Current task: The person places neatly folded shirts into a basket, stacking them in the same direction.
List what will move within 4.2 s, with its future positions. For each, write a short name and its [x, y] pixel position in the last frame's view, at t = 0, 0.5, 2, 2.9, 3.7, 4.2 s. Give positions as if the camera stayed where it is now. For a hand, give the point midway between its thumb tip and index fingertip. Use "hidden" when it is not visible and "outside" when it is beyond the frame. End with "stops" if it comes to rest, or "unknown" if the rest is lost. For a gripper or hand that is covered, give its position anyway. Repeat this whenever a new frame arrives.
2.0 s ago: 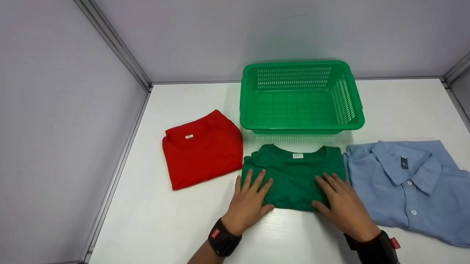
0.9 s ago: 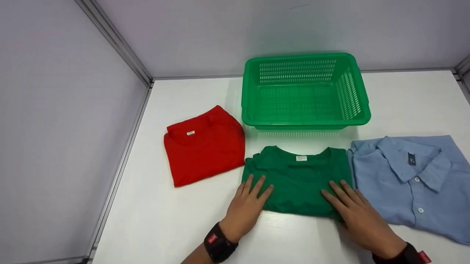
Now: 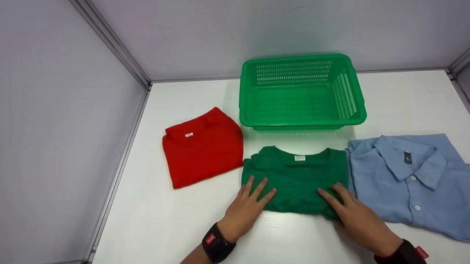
green folded T-shirt: [295, 182] [295, 181] [294, 181] [296, 180] [308, 149] [310, 118]
left hand: [266, 196] [266, 194] [267, 188] [265, 185] [268, 149] [267, 116]
right hand: [326, 201] [323, 197] [328, 196] [323, 192] [353, 153] [358, 118]

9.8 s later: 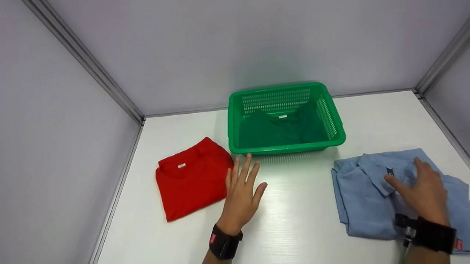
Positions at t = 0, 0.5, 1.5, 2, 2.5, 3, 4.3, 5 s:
light blue collared shirt: [399, 197] [401, 198] [360, 195] [331, 195] [306, 198] [286, 203] [290, 200] [289, 201]
left hand: [263, 171] [266, 173] [276, 178] [282, 185] [281, 190] [279, 201] [282, 196] [279, 195]
right hand: [399, 164] [402, 182] [359, 180] [330, 180] [309, 182] [292, 188] stops

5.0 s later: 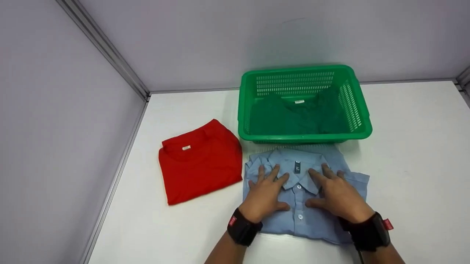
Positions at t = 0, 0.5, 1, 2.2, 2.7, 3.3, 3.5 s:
light blue collared shirt: [300, 195] [302, 197] [303, 197] [302, 200] [305, 206] [314, 198] [316, 183]
left hand: [289, 187] [251, 178] [254, 177] [258, 174] [261, 179] [260, 169] [260, 154]
right hand: [307, 184] [367, 177] [362, 180] [340, 173] [339, 180] [356, 168] [358, 152]

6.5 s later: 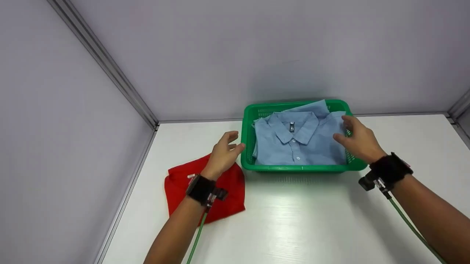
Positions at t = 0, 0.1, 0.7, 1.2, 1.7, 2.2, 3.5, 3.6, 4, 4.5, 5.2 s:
red folded T-shirt: [205, 191] [205, 191] [205, 191] [206, 194] [210, 205] [212, 204] [230, 218] [233, 220] [241, 224] [256, 229] [273, 231]
left hand: [242, 137] [238, 143] [211, 186] [214, 193] [220, 202] [214, 207] [228, 225] [230, 226] [239, 231] [252, 236] [267, 238]
right hand: [337, 124] [335, 127] [326, 151] [285, 177] [238, 203] [223, 201] [243, 215] [245, 216] [254, 222] [268, 228] [285, 232]

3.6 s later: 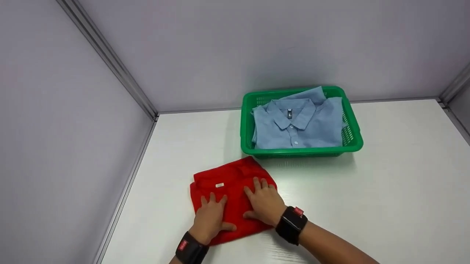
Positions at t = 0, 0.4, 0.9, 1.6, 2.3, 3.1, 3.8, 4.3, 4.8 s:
red folded T-shirt: [234, 200] [243, 204] [256, 208] [273, 210] [290, 211] [296, 210] stops
left hand: [232, 209] [240, 213] [253, 217] [268, 219] [282, 220] [284, 211] [258, 195] [263, 197] [265, 198]
right hand: [245, 199] [254, 204] [268, 209] [284, 213] [300, 214] [316, 203] [331, 194] [323, 196] [320, 193]

